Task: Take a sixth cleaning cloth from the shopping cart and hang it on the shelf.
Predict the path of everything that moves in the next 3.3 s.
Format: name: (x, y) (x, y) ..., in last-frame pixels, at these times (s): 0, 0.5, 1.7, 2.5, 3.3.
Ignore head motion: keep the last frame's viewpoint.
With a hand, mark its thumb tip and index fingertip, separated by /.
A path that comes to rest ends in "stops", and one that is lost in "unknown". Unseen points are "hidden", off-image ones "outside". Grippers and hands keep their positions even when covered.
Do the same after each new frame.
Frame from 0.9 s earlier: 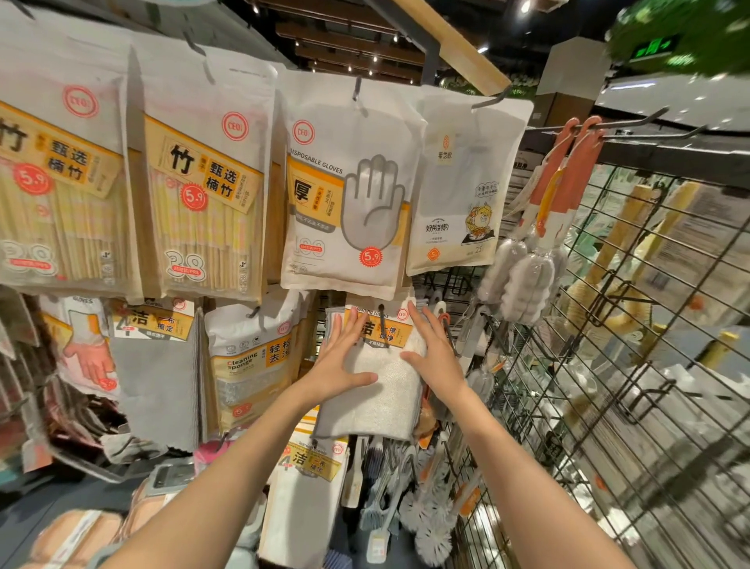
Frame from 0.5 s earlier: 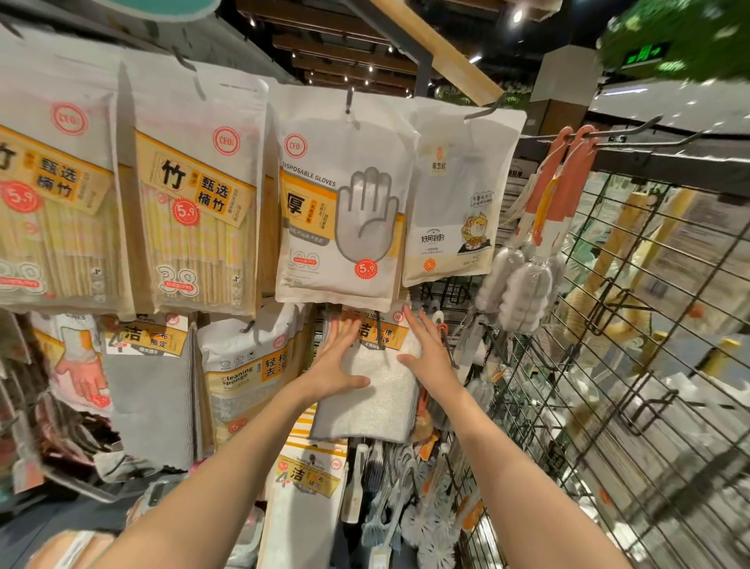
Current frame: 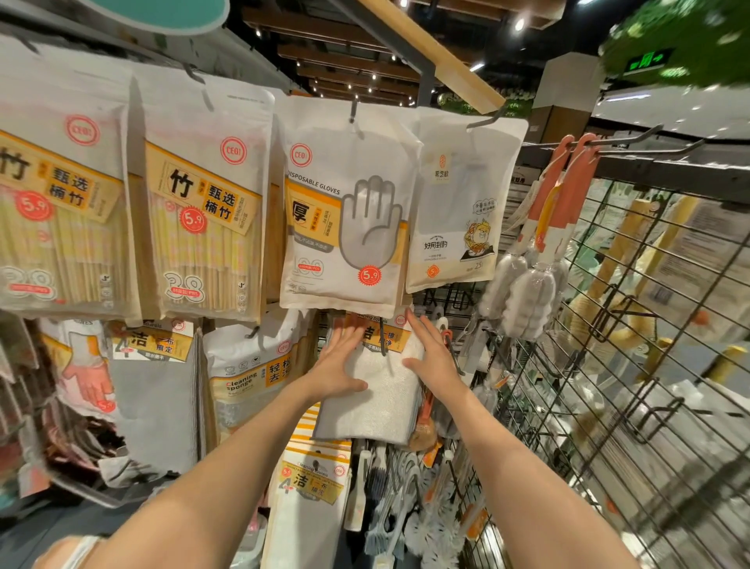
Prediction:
narrow white cleaning cloth pack with yellow label: (306, 514) (306, 514) (294, 522) (301, 511) (307, 499)
left hand: (368, 385)/(359, 324) (360, 384)/(360, 319) (296, 519)/(286, 448) (308, 506)/(300, 437) (316, 490)/(307, 427)
right hand: (407, 362)/(410, 310) (401, 365)/(411, 312) (323, 507)/(348, 455) (331, 492)/(349, 437) (340, 480)/(347, 442)

